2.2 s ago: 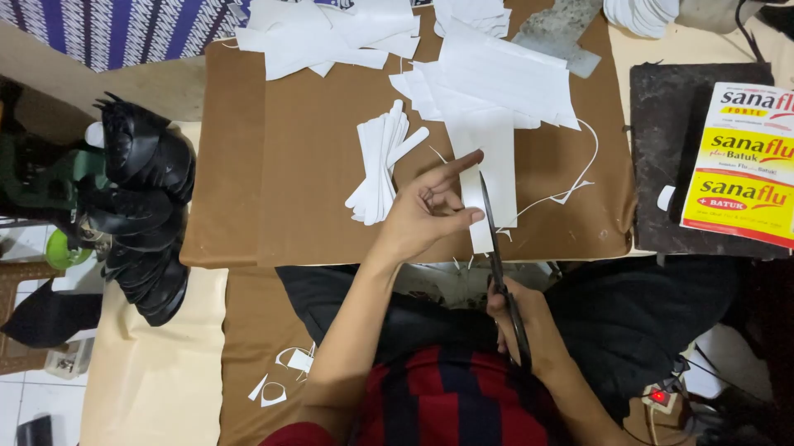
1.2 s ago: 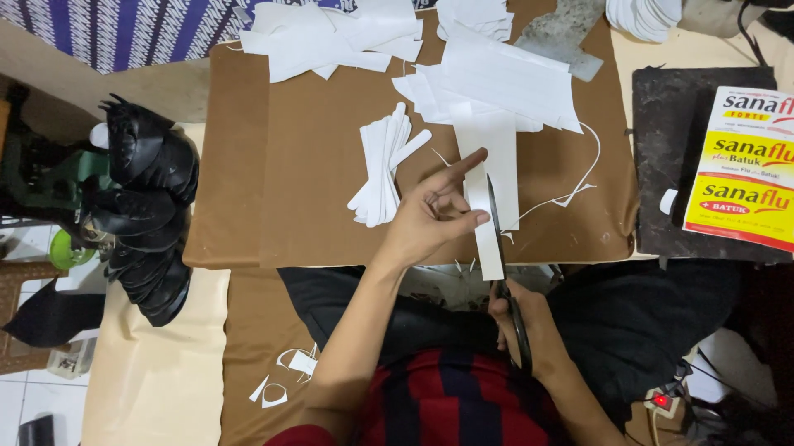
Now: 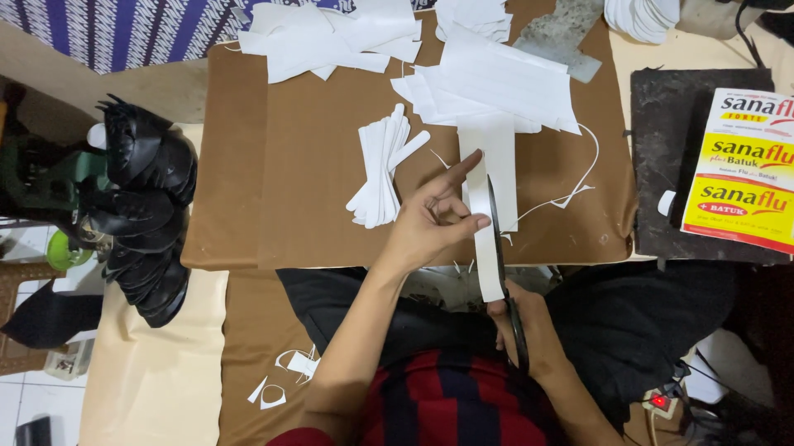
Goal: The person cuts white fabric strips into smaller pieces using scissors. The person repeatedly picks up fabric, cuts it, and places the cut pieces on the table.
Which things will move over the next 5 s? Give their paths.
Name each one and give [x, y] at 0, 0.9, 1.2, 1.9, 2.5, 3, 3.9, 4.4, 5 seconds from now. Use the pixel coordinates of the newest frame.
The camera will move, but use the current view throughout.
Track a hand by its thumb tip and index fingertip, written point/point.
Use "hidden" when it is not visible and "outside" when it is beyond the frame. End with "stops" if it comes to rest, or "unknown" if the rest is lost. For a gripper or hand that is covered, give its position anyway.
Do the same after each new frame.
large black scissors: [504, 282] [506, 275] [506, 275] [511, 272] [513, 268] [511, 269] [512, 283] [513, 291] [507, 272]
narrow white fabric strip: [481, 216] [491, 219] [489, 220] [496, 236] [494, 252] [482, 246] [462, 209] [462, 206] [475, 184]
left hand: [488, 220]/[479, 161] [493, 221]/[476, 235] [491, 221]/[474, 232] [500, 244]/[496, 180] [505, 210]/[484, 229] [494, 210]/[490, 218] [487, 213]/[484, 222] [485, 217]/[473, 230] [486, 188]/[482, 177]
right hand: [487, 297]/[493, 316] [483, 292]/[484, 296] [493, 297]/[487, 305] [501, 296]/[489, 301] [499, 301]/[493, 301] [508, 306]/[491, 303] [504, 320]/[508, 332] [518, 329]/[513, 339] [508, 304]/[487, 319]

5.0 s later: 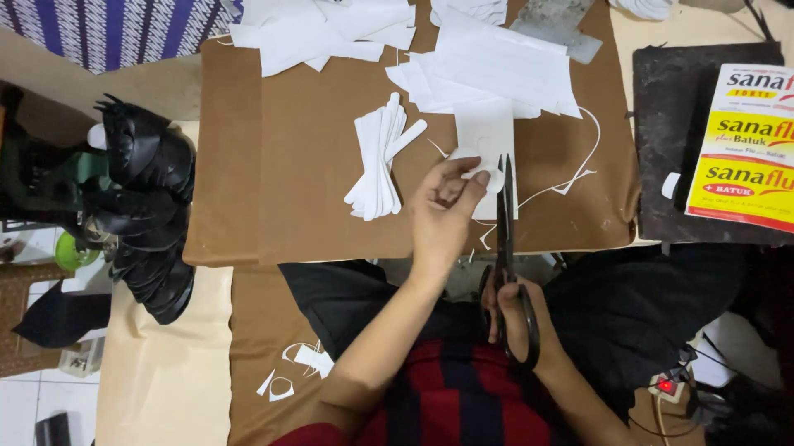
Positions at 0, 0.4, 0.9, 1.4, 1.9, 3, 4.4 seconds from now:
narrow white fabric strip: [471, 171] [460, 162] [455, 165] [460, 153] [469, 150] [479, 163] [482, 164]
left hand: [483, 175]/[479, 164] [484, 179]/[475, 178] [496, 193]/[477, 168] [489, 193]/[471, 158] [485, 195]/[479, 145] [489, 209]/[479, 151] [491, 208]/[483, 144]

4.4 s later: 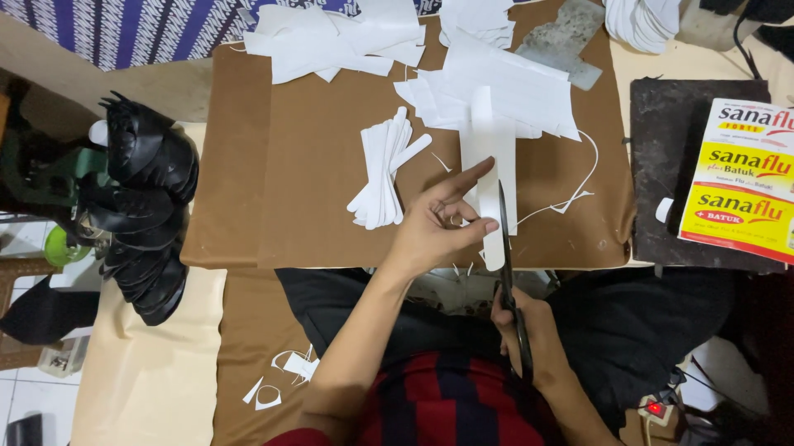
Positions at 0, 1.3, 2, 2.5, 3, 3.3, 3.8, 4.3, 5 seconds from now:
large black scissors: [507, 285] [513, 285] [515, 286] [515, 288] [518, 271] [518, 271] [521, 267] [512, 271] [509, 272]
narrow white fabric strip: [488, 181] [496, 201] [496, 211] [497, 212] [505, 231] [507, 231] [509, 245] [497, 238] [468, 246]
left hand: [495, 223]/[489, 162] [505, 226]/[496, 160] [500, 224]/[491, 160] [501, 225]/[492, 161] [509, 244]/[514, 210] [510, 243]/[508, 178] [511, 265]/[512, 191] [508, 207]/[490, 224] [497, 205]/[489, 220]
right hand: [497, 309]/[495, 320] [495, 303]/[500, 319] [497, 312]/[498, 322] [490, 302]/[497, 319] [499, 296]/[498, 306] [497, 293]/[505, 313] [514, 307]/[487, 268] [492, 296]/[495, 307] [508, 312]/[490, 313]

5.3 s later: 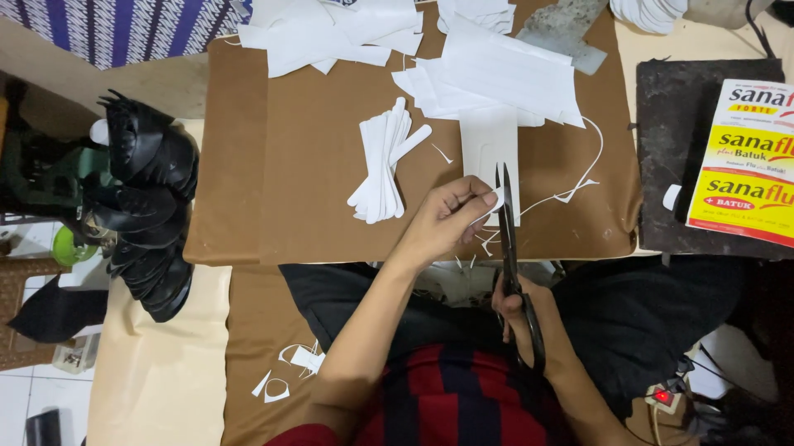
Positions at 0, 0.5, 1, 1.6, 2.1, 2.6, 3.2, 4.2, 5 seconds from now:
large black scissors: [511, 268] [513, 262] [514, 270] [528, 203] [507, 205] [512, 241] [550, 240] [541, 214] [544, 267]
narrow white fabric strip: [481, 216] [480, 205] [470, 202] [474, 217] [440, 188] [370, 162] [378, 164] stops
rectangular white fabric sheet: [490, 159] [490, 159] [490, 159] [490, 159] [490, 159] [490, 159] [490, 159] [471, 214] [491, 205]
left hand: [493, 197]/[489, 212] [500, 210]/[502, 212] [483, 218]/[477, 218] [469, 175]/[476, 157] [435, 166]/[439, 162] [370, 161]/[366, 154] [434, 152]/[430, 151] [464, 204]/[465, 190] [470, 223]/[464, 190]
right hand: [513, 307]/[497, 312] [523, 289]/[491, 299] [527, 296]/[520, 321] [476, 238]/[498, 232] [456, 251]/[477, 240] [478, 274]/[494, 272] [521, 250]/[541, 257] [498, 230]/[526, 219] [522, 287]/[529, 285]

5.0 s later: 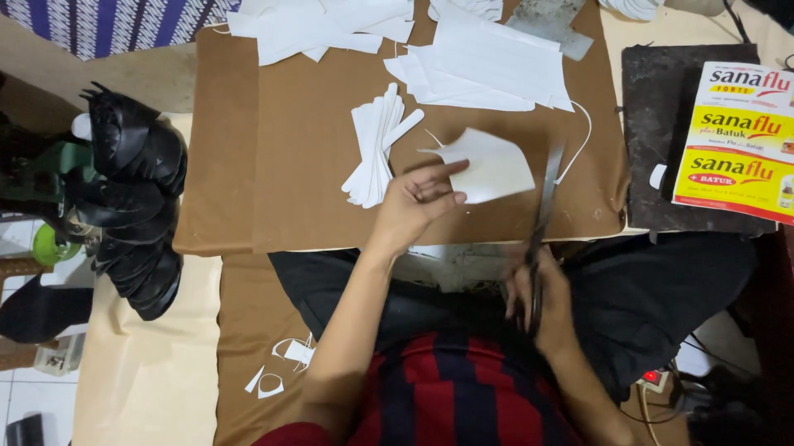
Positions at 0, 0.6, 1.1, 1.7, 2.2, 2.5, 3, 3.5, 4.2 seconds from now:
large black scissors: [537, 242] [501, 265] stops
rectangular white fabric sheet: [489, 166] [506, 165] [500, 165] stops
left hand: [464, 200]/[458, 168] [475, 208]/[473, 164] [473, 208]/[470, 166] [475, 210]/[477, 168] [478, 208]/[477, 166] [478, 211]/[478, 167] [477, 209]/[479, 168] [478, 209]/[477, 170] [482, 213]/[483, 164]
right hand: [517, 262]/[523, 260] [491, 293]/[481, 291] [503, 300]/[474, 289] [501, 306]/[478, 297] [504, 306]/[478, 294] [506, 310]/[485, 303] [497, 301]/[487, 309] [490, 297]/[490, 312] [495, 298]/[485, 308]

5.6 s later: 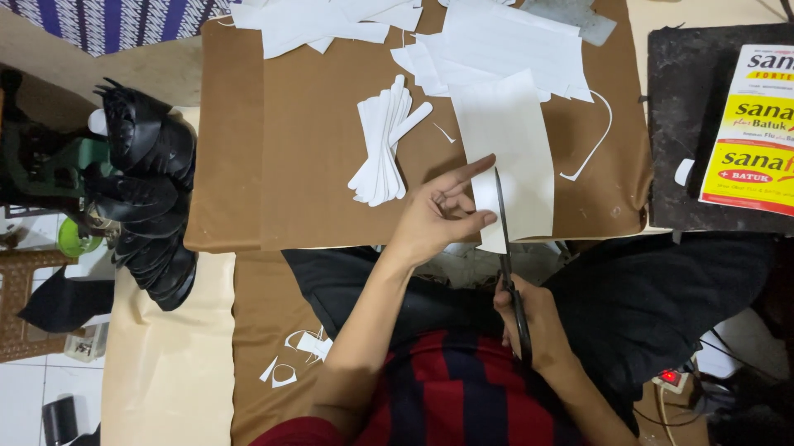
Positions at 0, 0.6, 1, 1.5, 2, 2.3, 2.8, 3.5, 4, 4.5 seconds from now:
large black scissors: [506, 269] [511, 268] [509, 266] [509, 261] [509, 258] [506, 259] [509, 243] [510, 226] [510, 221] [512, 194]
rectangular white fabric sheet: [507, 161] [513, 169] [510, 172] [518, 184] [515, 180] [508, 184] [515, 182] [512, 187] [512, 185] [515, 164]
left hand: [494, 217]/[492, 160] [495, 211]/[489, 155] [493, 211]/[488, 154] [494, 199]/[487, 144] [493, 201]/[486, 145] [487, 183]/[477, 128] [494, 205]/[485, 153] [497, 218]/[492, 159] [493, 163]/[486, 162] [503, 139]/[499, 142]
right hand: [498, 294]/[497, 308] [499, 290]/[492, 297] [494, 290]/[495, 304] [499, 286]/[490, 290] [498, 282]/[484, 286] [494, 281]/[481, 281] [500, 263]/[489, 275] [500, 248]/[487, 236] [508, 239]/[494, 260] [513, 212]/[499, 236]

